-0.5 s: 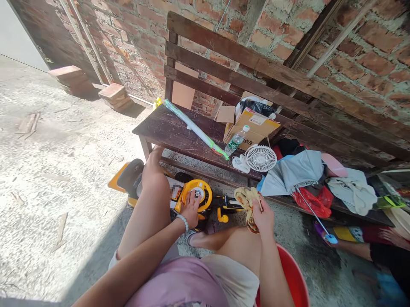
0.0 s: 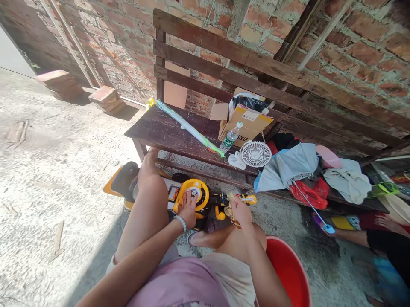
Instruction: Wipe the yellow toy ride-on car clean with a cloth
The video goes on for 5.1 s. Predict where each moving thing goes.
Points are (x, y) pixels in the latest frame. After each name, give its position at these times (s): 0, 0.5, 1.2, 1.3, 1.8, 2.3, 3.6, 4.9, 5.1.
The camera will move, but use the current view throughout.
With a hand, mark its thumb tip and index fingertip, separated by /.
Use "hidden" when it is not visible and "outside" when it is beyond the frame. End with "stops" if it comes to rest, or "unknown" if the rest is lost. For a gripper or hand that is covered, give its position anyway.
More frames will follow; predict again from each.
yellow patterned cloth: (233, 211) (237, 216) (247, 212) (241, 214) (238, 213) (230, 218) (226, 216) (230, 224) (242, 218)
right hand: (235, 200)/(234, 196) (239, 200)/(239, 196) (249, 199)/(248, 197) (244, 200)/(243, 197) (242, 202)/(242, 197) (229, 201)/(227, 195) (227, 211)/(224, 202) (235, 211)/(235, 206) (248, 206)/(251, 204)

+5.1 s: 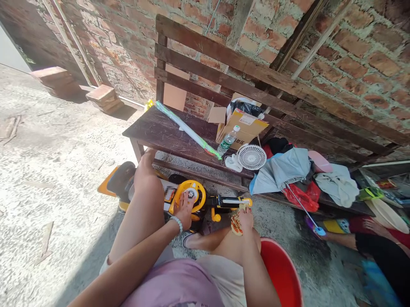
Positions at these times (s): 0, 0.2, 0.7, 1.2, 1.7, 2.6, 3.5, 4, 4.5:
yellow patterned cloth: (238, 221) (225, 223) (237, 221) (226, 228) (231, 223) (241, 216) (217, 211) (223, 227) (224, 217)
right hand: (244, 209)/(246, 207) (228, 209)/(230, 204) (242, 210)/(244, 203) (226, 212)/(225, 205) unknown

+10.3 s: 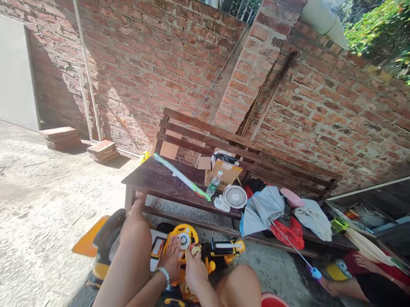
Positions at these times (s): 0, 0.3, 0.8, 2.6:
left hand: (177, 266)/(180, 240) (174, 267)/(178, 242) (177, 266)/(178, 242) (179, 248)/(172, 250)

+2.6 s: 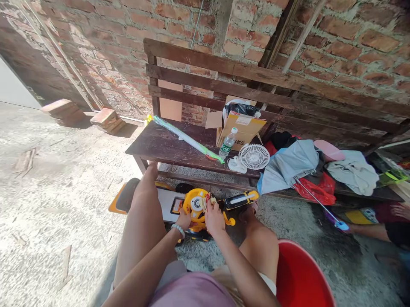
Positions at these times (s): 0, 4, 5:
yellow patterned cloth: (209, 205) (210, 227) (204, 232)
right hand: (208, 212)/(208, 201) (211, 230)/(208, 226) (203, 220)/(199, 209)

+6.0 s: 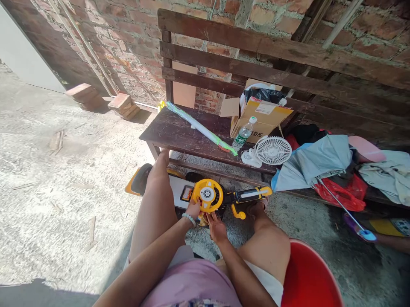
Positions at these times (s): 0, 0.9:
yellow patterned cloth: (209, 219) (223, 211)

